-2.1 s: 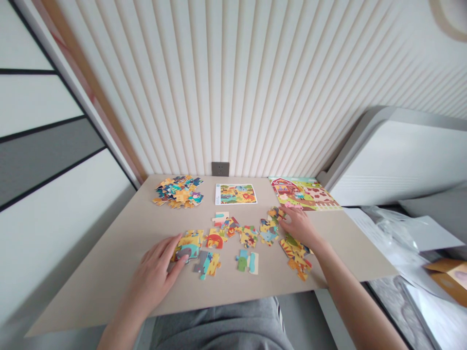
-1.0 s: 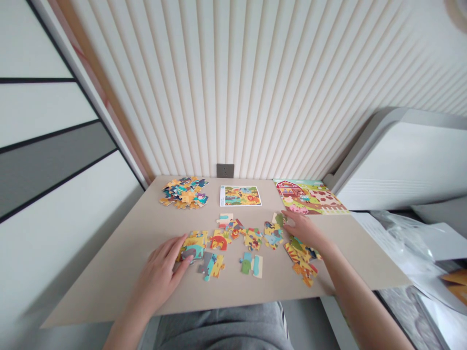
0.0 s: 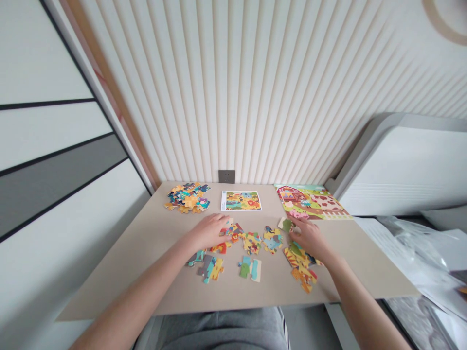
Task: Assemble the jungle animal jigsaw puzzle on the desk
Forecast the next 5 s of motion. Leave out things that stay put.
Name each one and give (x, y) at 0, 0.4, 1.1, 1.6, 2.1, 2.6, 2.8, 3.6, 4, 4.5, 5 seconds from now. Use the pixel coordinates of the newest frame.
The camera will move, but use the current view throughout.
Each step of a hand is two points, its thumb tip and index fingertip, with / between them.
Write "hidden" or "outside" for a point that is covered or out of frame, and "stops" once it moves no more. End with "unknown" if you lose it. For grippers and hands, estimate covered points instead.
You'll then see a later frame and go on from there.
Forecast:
dark green and cream corner puzzle piece: (285, 225) (285, 224) (246, 223) (222, 220) stops
blue sky and bush edge puzzle piece: (250, 268) (250, 268) (250, 268) (250, 268) (250, 268) (250, 268) (250, 268) (250, 268) (250, 268) (250, 268) (241, 278)
cream and blue edge puzzle piece: (228, 223) hidden hidden hidden hidden (237, 243) stops
left hand: (231, 237)/(232, 222) (237, 243)/(240, 231) (242, 238)/(245, 213) (221, 230)/(226, 213) (216, 229)/(220, 214) (219, 228)/(222, 216) (218, 228)/(222, 216) (212, 223)/(218, 214) (205, 223)/(211, 218) (198, 281)/(210, 268) (206, 287)/(219, 275)
right hand: (293, 232)/(288, 218) (293, 233)/(289, 217) (247, 233)/(246, 216) (225, 227)/(223, 220) (229, 229)/(223, 227) (236, 227)/(231, 225) (239, 226)/(234, 224) (247, 237)/(241, 234) (264, 287)/(256, 278) (259, 287)/(253, 277) (244, 291)/(241, 264)

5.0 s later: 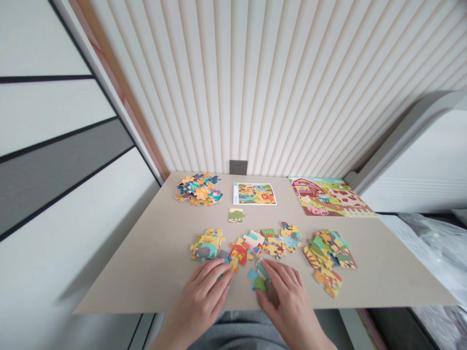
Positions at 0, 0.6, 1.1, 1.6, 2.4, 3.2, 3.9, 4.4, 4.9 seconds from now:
blue sky and bush edge puzzle piece: (259, 278) (253, 215) (251, 217) (265, 232) (269, 275) stops
left hand: (223, 286)/(235, 274) (223, 264)/(233, 256) (224, 215)/(229, 215) (221, 219)/(227, 218) (225, 222)/(231, 222) (241, 246)/(255, 242) (249, 263)/(256, 262) (247, 260)/(254, 259) (241, 235)/(247, 232)
right hand: (262, 291)/(259, 264) (258, 221)/(251, 201) (256, 222)/(250, 204) (272, 243)/(262, 226) (286, 269)/(276, 256) (298, 263)/(290, 256) (276, 249)/(266, 231) (277, 238)/(275, 219) (273, 249)/(272, 235)

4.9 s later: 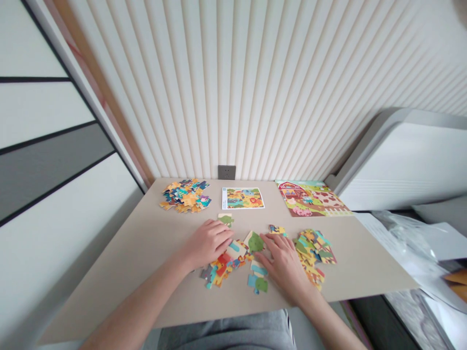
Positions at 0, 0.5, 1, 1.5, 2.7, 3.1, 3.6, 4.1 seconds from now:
green and yellow puzzle piece: hidden (302, 247) (301, 250) (266, 238) (270, 250) (299, 257) stops
left hand: (230, 239)/(236, 236) (226, 236)/(232, 235) (213, 221)/(217, 220) (211, 221)/(217, 219) (214, 223)/(219, 224) stops
right hand: (261, 252)/(260, 238) (306, 258)/(308, 249) (304, 259)/(305, 246) (274, 249)/(268, 233) (280, 260)/(274, 242) (307, 272)/(305, 253) (316, 267)/(313, 253) (322, 256)/(321, 243)

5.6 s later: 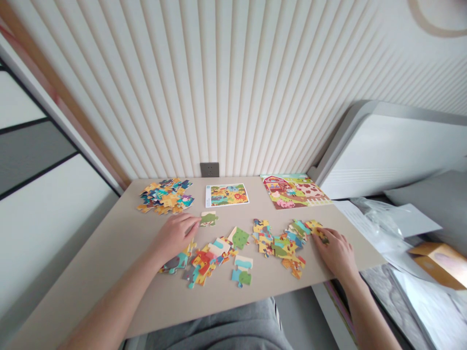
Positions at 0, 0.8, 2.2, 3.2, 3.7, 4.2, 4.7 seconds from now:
teal and green puzzle piece: (300, 228) (300, 228) (296, 230) (258, 216) (259, 218) stops
right hand: (315, 235)/(316, 230) (305, 238)/(306, 228) (297, 238)/(293, 229) (264, 225)/(263, 203) (264, 227)/(263, 207) stops

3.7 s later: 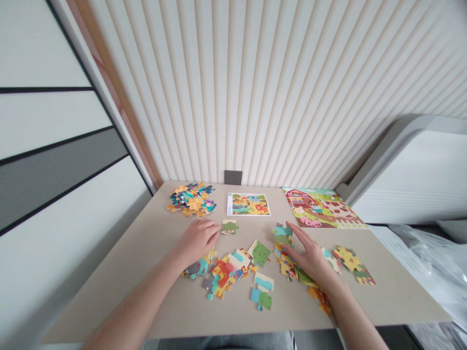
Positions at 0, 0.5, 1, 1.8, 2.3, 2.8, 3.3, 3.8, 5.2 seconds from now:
light green treetop corner puzzle piece: (259, 253) (259, 253) (259, 253) (259, 253) (259, 253) (259, 253) (261, 243) (271, 226) (282, 232)
teal and green puzzle piece: (282, 234) (282, 235) (280, 237) (282, 218) (314, 244) (296, 256) hidden hidden hidden
yellow elephant puzzle piece: (194, 267) (194, 267) (194, 267) (194, 267) (194, 267) (194, 267) (194, 267) hidden (158, 256)
left hand: (218, 232)/(223, 232) (220, 236)/(227, 234) (220, 236)/(228, 234) (218, 234)/(225, 232) (202, 246)/(207, 234) (239, 288)/(246, 262) (242, 281)/(250, 263) (232, 235)/(236, 228) (164, 263)/(165, 241)
right hand: (287, 245)/(287, 222) (287, 246)/(288, 223) (286, 247)/(286, 224) (284, 225)/(282, 211) (317, 253)/(315, 235) (295, 261)/(287, 243) (267, 252)/(257, 232) (274, 233)/(268, 217) (241, 279)/(235, 261)

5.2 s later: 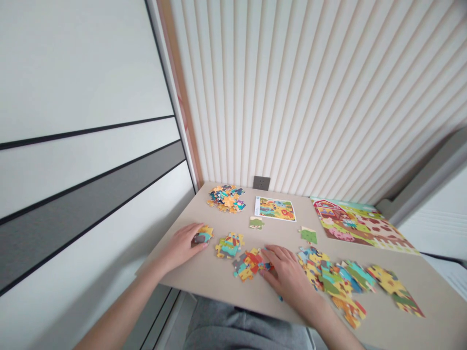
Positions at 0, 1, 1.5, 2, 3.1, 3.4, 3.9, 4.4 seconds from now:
turquoise and orange corner puzzle piece: hidden (199, 230) (205, 235) (238, 248) (246, 282) (244, 284) (239, 287) (244, 283)
red lion puzzle piece: (252, 261) (264, 252) (263, 246) stops
gray, teal and yellow puzzle piece: (243, 267) (243, 267) (243, 267) hidden hidden hidden (253, 270) (264, 267)
left hand: (205, 243)/(206, 226) (201, 238)/(200, 221) (204, 244)/(206, 222) (241, 261)/(236, 234) (238, 294)/(245, 263) (244, 300)/(242, 273) (237, 303)/(237, 274) (240, 300)/(242, 271)
right hand: (265, 270)/(261, 253) (268, 260)/(260, 244) (248, 282)/(248, 270) (246, 261)/(239, 255) (247, 266)/(243, 262) (244, 268)/(238, 260) (255, 283)/(255, 273) (268, 274)/(262, 253)

